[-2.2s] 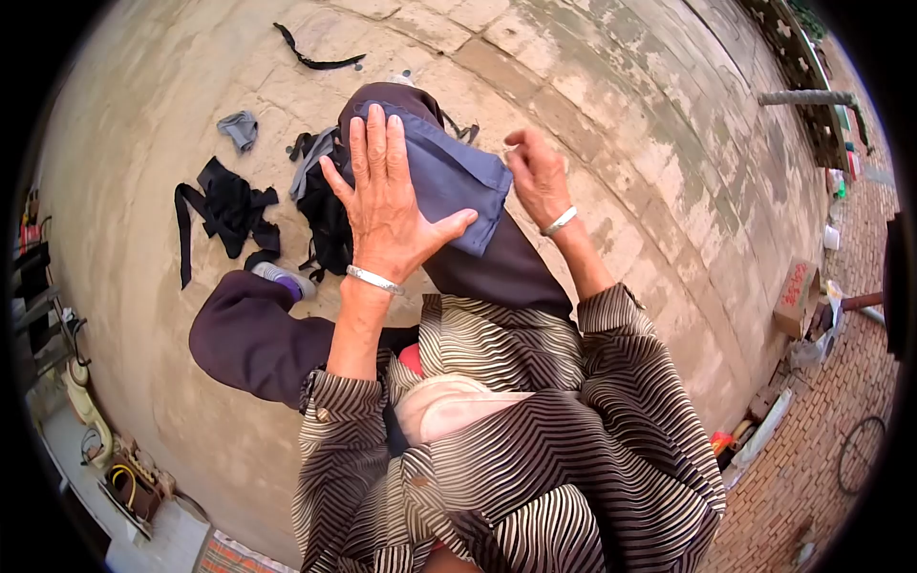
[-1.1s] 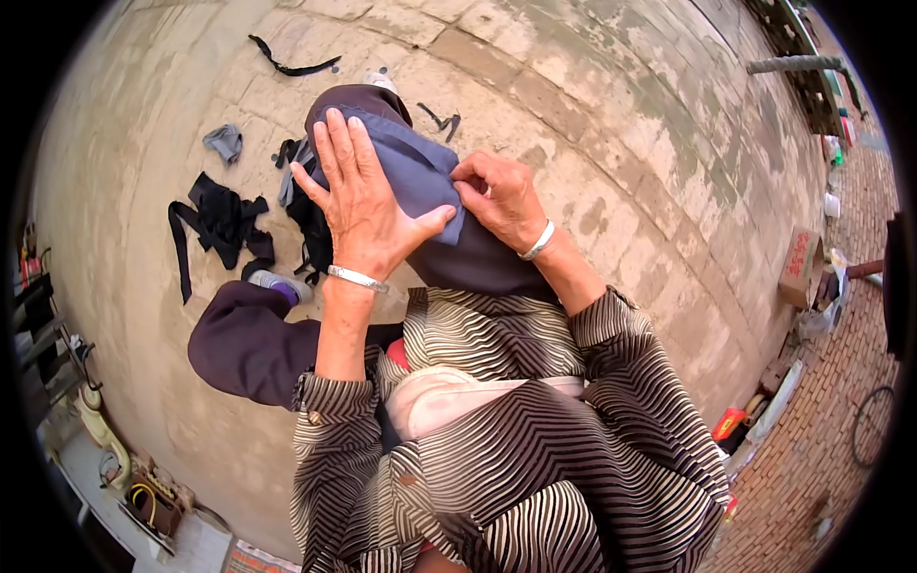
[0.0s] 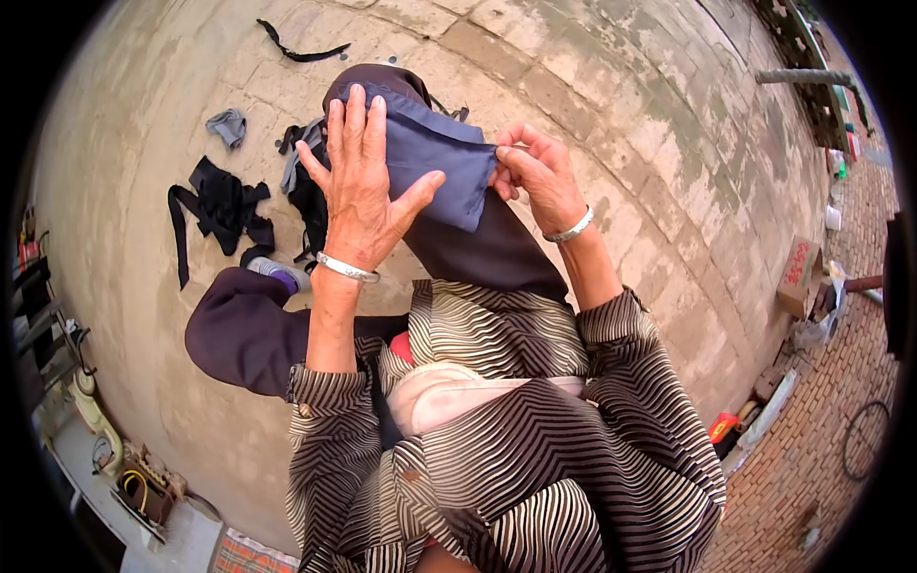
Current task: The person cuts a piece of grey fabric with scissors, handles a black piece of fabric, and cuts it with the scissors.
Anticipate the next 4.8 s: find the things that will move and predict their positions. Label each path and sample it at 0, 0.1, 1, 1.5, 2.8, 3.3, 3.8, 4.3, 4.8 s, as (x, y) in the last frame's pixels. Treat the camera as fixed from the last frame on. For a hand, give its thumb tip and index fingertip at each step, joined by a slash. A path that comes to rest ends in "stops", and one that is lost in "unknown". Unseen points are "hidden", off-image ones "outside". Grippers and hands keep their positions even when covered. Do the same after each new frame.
blue-grey fabric piece: (417, 158) (415, 155) (392, 152) (396, 140) (425, 133) (418, 149) (414, 142) (416, 132) (377, 151)
scissors with yellow and red handles: hidden hidden hidden hidden (510, 120) (483, 143) (492, 134) (622, 69) outside
left hand: (440, 180)/(380, 100) (413, 177)/(341, 101) (377, 205)/(381, 185) (380, 140)/(405, 151) (408, 134)/(398, 133) (392, 158)/(381, 150) (391, 157)/(377, 143) (384, 143)/(335, 110) (359, 158)/(356, 142)
right hand: (503, 150)/(498, 151) (508, 152)/(508, 152) (457, 149)/(465, 139) (453, 159)/(457, 152) (546, 197)/(545, 199) (472, 201)/(483, 206) (489, 201)/(490, 205) (558, 167)/(562, 170) (529, 150)/(531, 135)

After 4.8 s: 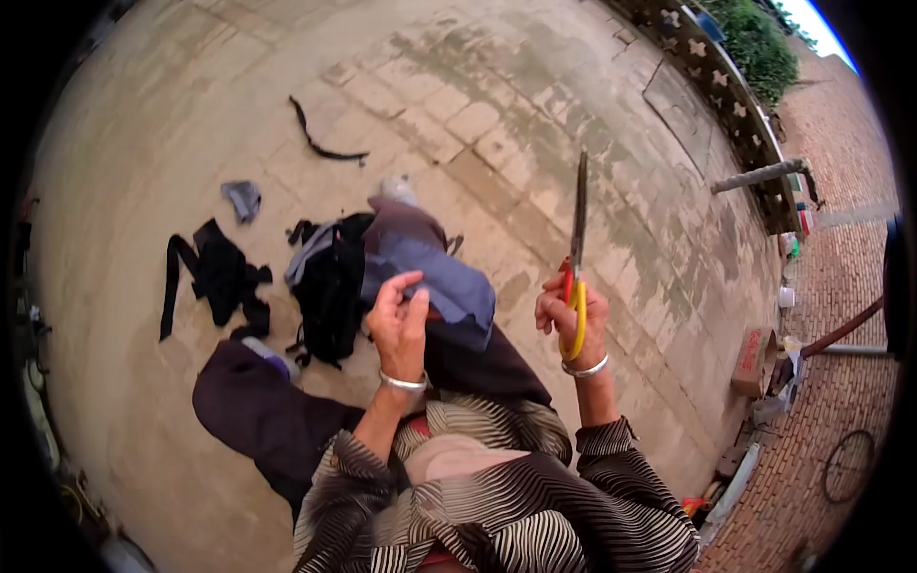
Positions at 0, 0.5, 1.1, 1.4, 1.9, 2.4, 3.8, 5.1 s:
scissors with yellow and red handles: (576, 266) (501, 336) (494, 371) (517, 380) (511, 405) (504, 401) (473, 394) (465, 393)
left hand: (424, 289)/(420, 274) (446, 320)/(419, 275) (440, 331)/(441, 303) (450, 348)/(447, 297) (449, 339)/(442, 300) (463, 349)/(449, 300) (469, 355)/(426, 294) (471, 358)/(428, 295)
right hand: (545, 300)/(546, 289) (533, 350)/(527, 336) (540, 402)/(537, 392) (543, 426)/(546, 401) (541, 444)/(550, 428) (534, 439)/(548, 429) (500, 428)/(518, 410) (497, 428)/(511, 408)

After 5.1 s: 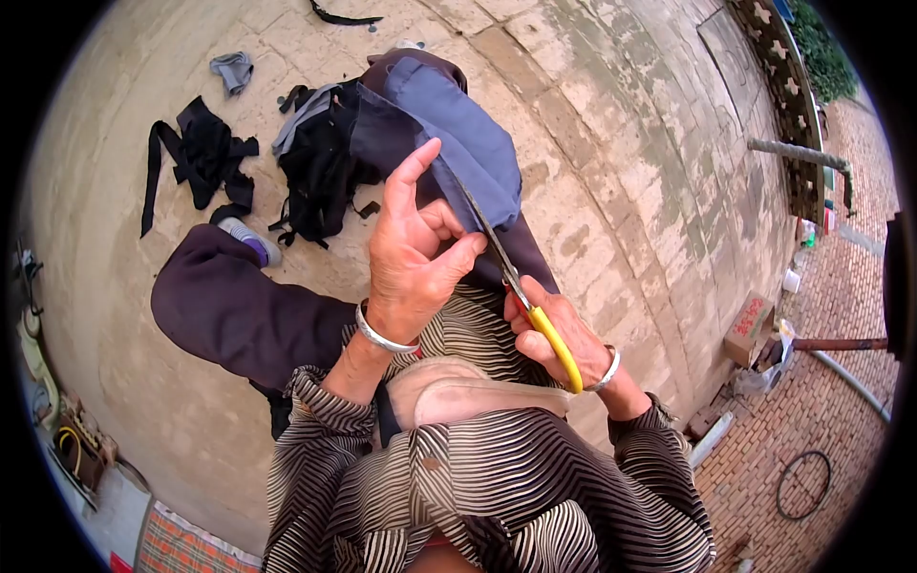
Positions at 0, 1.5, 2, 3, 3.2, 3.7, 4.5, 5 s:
left hand: (484, 237)/(433, 144) (485, 246)/(428, 146) (460, 224)/(431, 141) (410, 164)/(418, 143) (424, 178)/(420, 142) (439, 204)/(407, 132) (449, 222)/(408, 136) (445, 214)/(396, 131)
right hand: (504, 341)/(523, 314) (492, 322)/(519, 307) (497, 313)/(530, 318) (496, 319)/(527, 324) (497, 316)/(529, 324) (490, 336)/(521, 319) (492, 344)/(516, 310) (487, 321)/(517, 312)

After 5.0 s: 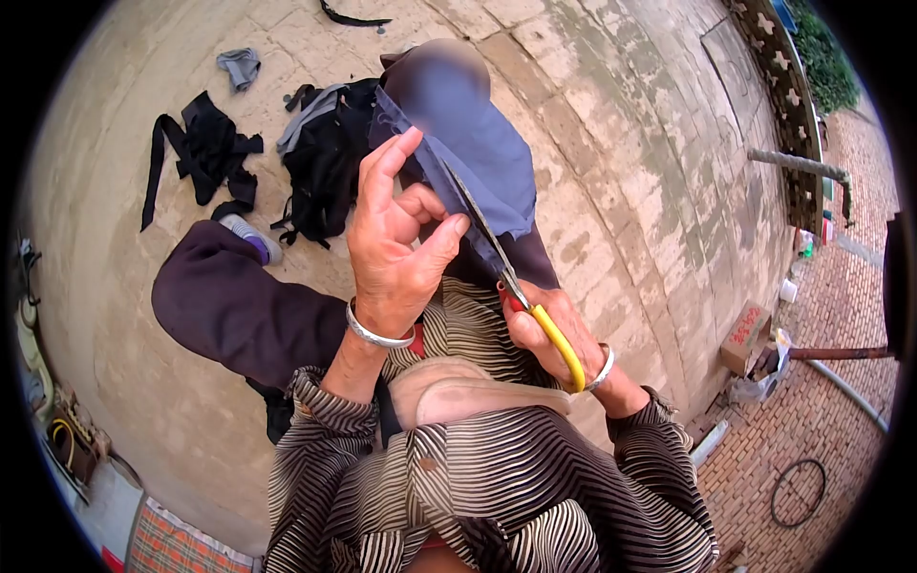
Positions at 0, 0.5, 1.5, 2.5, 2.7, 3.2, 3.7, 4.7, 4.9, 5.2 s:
left hand: (458, 216)/(413, 131) (461, 228)/(416, 140) (437, 195)/(440, 144) (449, 210)/(426, 137) (445, 205)/(417, 131) (452, 210)/(411, 127) (451, 208)/(408, 128) (441, 194)/(405, 129) (445, 194)/(402, 127) (449, 208)/(403, 126)
right hand: (495, 322)/(523, 314) (489, 333)/(515, 309) (489, 327)/(527, 320) (494, 315)/(524, 321) (491, 314)/(521, 319) (487, 314)/(523, 311) (484, 307)/(524, 309) (481, 308)/(520, 312) (480, 309)/(520, 310) (482, 332)/(511, 311)

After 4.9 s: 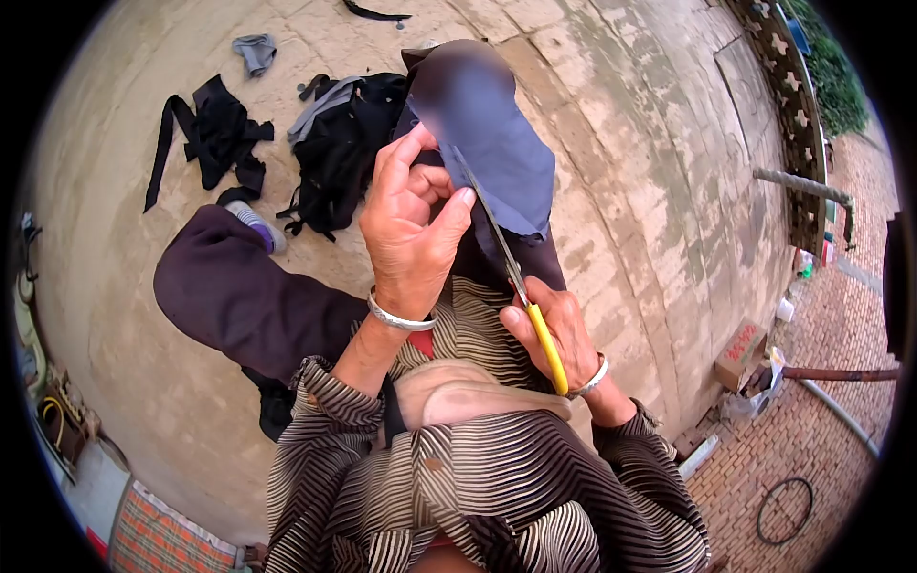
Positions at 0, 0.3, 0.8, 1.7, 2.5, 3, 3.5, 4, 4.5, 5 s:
scissors with yellow and red handles: (516, 275) (515, 273) (517, 274) (511, 272) (514, 266) (509, 260) (510, 260) (503, 259) (492, 263) (492, 262)
left hand: (469, 195)/(431, 124) (473, 209)/(432, 123) (475, 221)/(430, 128) (478, 217)/(422, 128) (482, 233)/(432, 141) (483, 234)/(433, 140) (483, 232)/(426, 142) (424, 181)/(422, 147) (407, 144)/(422, 142) (421, 158)/(423, 160)
right hand: (495, 311)/(532, 315) (497, 335)/(523, 315) (501, 342)/(521, 310) (494, 325)/(521, 306) (498, 305)/(521, 308) (490, 320)/(509, 300) (494, 289)/(517, 302) (490, 290)/(519, 305) (479, 298)/(513, 306) (475, 298)/(507, 300)

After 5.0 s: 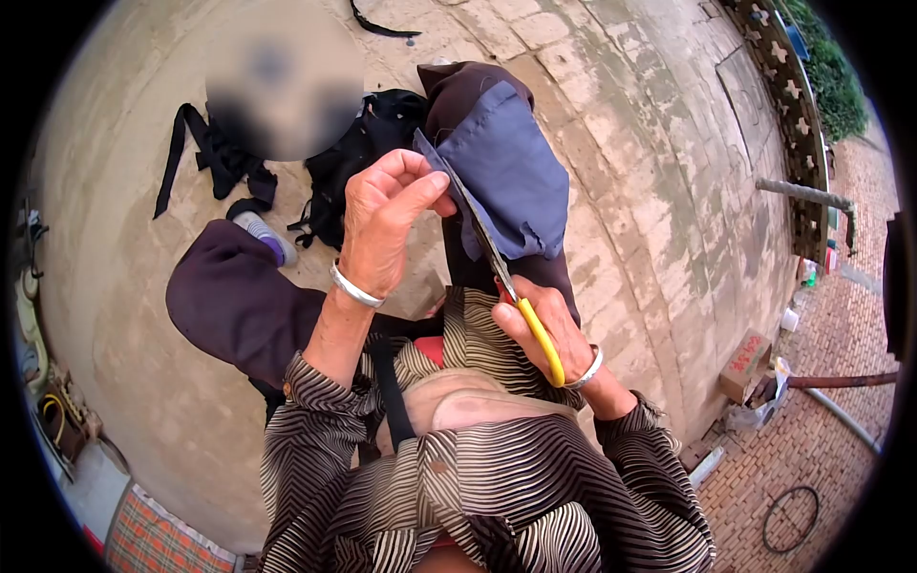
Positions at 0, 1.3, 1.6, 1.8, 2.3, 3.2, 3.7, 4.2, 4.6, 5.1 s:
scissors with yellow and red handles: (504, 275) (493, 268) (495, 268) (494, 269) (488, 268) (482, 265) (480, 267) (477, 259) stops
left hand: (440, 176)/(441, 177) (443, 209)/(441, 212) (440, 211)/(439, 211) (438, 210)/(439, 209) (435, 214)/(433, 216) (430, 214)/(430, 218) (412, 198)/(418, 206) (412, 190)/(412, 196) stops
right hand: (489, 309)/(518, 312) (480, 310)/(507, 304) (479, 304)/(510, 307) (478, 300)/(514, 310) (480, 328)/(499, 308) (468, 294)/(507, 305) (462, 309)/(503, 301) (469, 317)/(492, 306) (472, 313)/(493, 303) (476, 310)/(497, 302)

